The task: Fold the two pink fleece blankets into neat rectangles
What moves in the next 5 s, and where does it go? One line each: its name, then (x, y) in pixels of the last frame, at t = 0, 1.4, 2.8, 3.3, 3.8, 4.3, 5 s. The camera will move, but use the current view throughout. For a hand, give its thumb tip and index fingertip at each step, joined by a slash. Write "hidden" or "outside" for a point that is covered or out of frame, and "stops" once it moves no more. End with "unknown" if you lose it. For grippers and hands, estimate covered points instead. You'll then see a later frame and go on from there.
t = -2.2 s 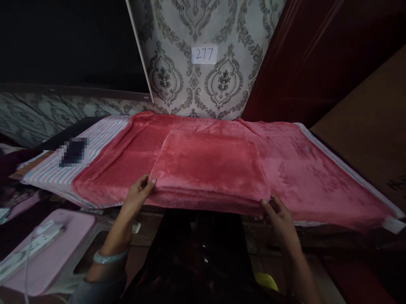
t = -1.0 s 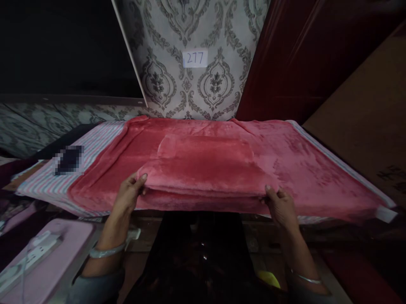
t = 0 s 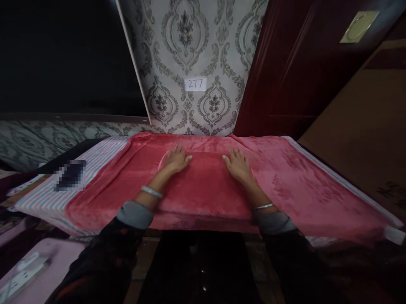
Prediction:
folded pink fleece blanket: (204, 183) (204, 183) (203, 185) (205, 184) (205, 175) stops
left hand: (189, 158)/(184, 150) (203, 160)/(201, 152) (171, 161)/(167, 159) (173, 161)/(172, 162) (205, 173)/(202, 162) (206, 181)/(205, 170) (167, 184)/(167, 174)
right hand: (224, 158)/(228, 150) (208, 159)/(208, 154) (239, 168)/(244, 163) (242, 164)/(241, 159) (212, 171)/(212, 161) (209, 179)/(208, 169) (244, 188)/(244, 178)

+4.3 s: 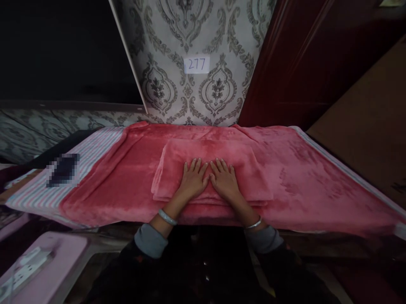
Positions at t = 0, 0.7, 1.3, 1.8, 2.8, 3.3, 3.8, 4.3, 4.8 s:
left hand: (208, 176)/(207, 164) (167, 179)/(167, 168) (207, 152)/(207, 144) (206, 153)/(204, 144) (173, 153)/(169, 147) (210, 184)/(210, 172) (187, 185)/(184, 172) (169, 200)/(167, 181) (159, 190)/(166, 176)
right hand: (212, 174)/(210, 163) (248, 182)/(248, 172) (210, 149)/(208, 144) (212, 150)/(211, 144) (252, 159)/(254, 156) (213, 181)/(211, 169) (231, 187)/(233, 174) (248, 202)/(252, 182) (262, 193)/(254, 180)

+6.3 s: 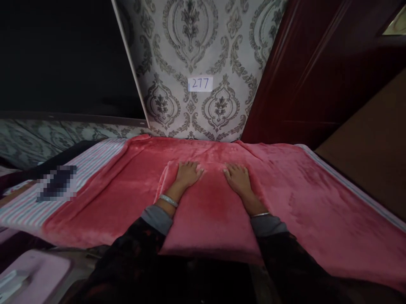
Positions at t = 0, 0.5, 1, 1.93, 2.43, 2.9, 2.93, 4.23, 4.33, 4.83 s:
left hand: (202, 169)/(197, 164) (181, 164)/(179, 163) (203, 171)/(205, 161) (209, 185)/(217, 174) (198, 174)/(204, 172) (199, 175)/(205, 172) (199, 175)/(205, 171) (245, 176)/(251, 172) (244, 177)/(250, 171) (185, 179)/(192, 173)
right hand: (225, 170)/(225, 165) (244, 169)/(243, 165) (226, 175)/(224, 164) (233, 266)/(220, 240) (194, 206)/(187, 195) (200, 273)/(186, 249) (202, 280)/(187, 255) (260, 281)/(251, 248) (269, 288)/(258, 252) (173, 230)/(166, 211)

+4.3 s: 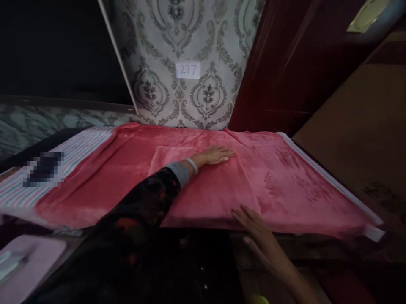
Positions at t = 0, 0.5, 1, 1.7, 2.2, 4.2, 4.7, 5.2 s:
folded pink fleece blanket: (200, 180) (200, 180) (200, 180) (180, 194) (182, 190) (198, 182) (197, 182) (206, 143)
left hand: (227, 159)/(233, 155) (174, 163)/(181, 158) (173, 165)/(181, 159) (142, 207)/(147, 208) (154, 217)/(149, 225) unknown
right hand: (240, 239)/(233, 214) (162, 203)/(155, 189) (155, 233)/(145, 214) (159, 170)/(159, 159) (159, 172)/(159, 162) (233, 159)/(234, 156) unknown

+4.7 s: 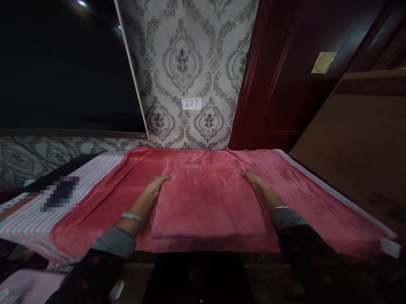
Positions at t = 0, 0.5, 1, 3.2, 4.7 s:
folded pink fleece blanket: (207, 198) (213, 162) (205, 194) (201, 199) (204, 198)

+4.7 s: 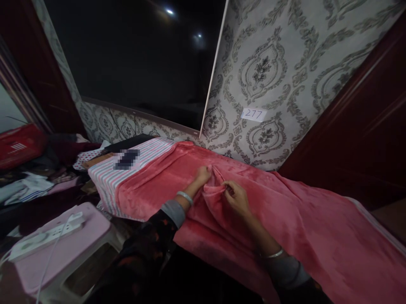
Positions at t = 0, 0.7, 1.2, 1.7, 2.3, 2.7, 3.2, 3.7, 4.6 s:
right hand: (225, 190)/(221, 187) (225, 189)/(220, 186) (221, 192)/(215, 188) (222, 190)/(214, 187) (222, 191)/(214, 189) (211, 192)/(203, 185) (217, 207)/(213, 198) (217, 210)/(212, 200) (272, 231)/(272, 218)

